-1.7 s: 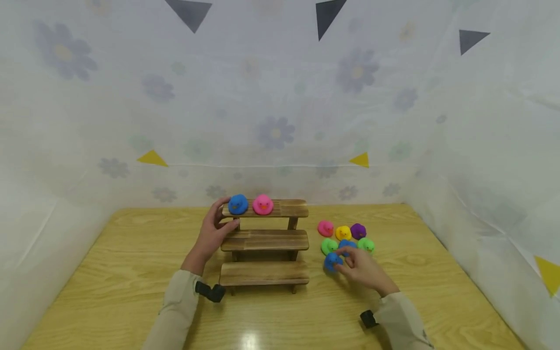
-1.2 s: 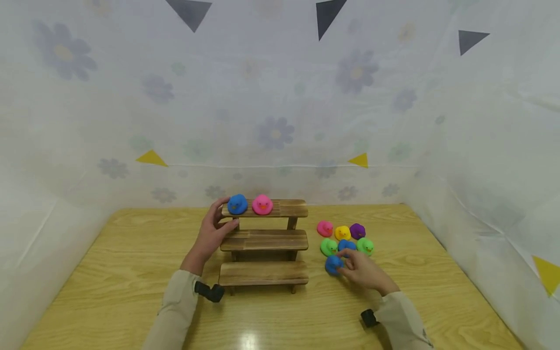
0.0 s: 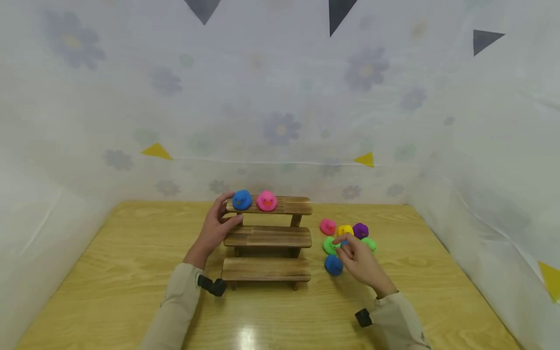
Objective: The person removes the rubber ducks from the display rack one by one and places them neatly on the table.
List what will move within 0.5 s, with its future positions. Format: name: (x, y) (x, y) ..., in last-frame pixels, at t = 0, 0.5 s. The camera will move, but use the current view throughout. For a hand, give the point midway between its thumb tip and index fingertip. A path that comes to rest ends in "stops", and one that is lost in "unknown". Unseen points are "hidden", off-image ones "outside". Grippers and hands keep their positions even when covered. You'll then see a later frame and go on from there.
right hand: (336, 248) (323, 232)

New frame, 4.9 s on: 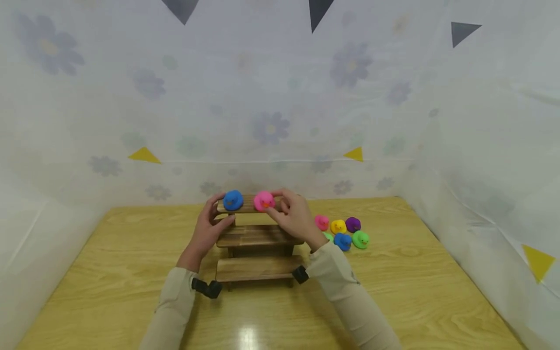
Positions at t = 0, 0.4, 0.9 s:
pink rubber duck: (263, 201) (273, 207) (285, 210)
right hand: (267, 204) (276, 209) (287, 213)

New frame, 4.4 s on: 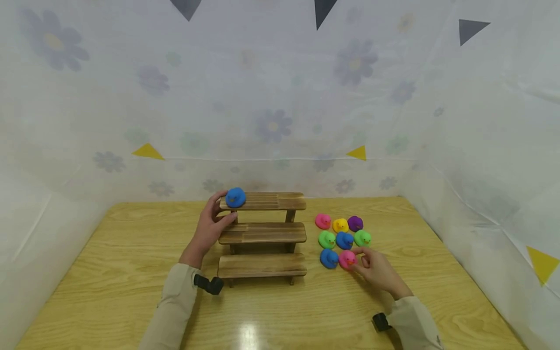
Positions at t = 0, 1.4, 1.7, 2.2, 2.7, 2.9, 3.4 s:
right hand: (352, 261) (339, 239) (325, 227) (305, 216) (284, 208) (276, 207) (255, 201)

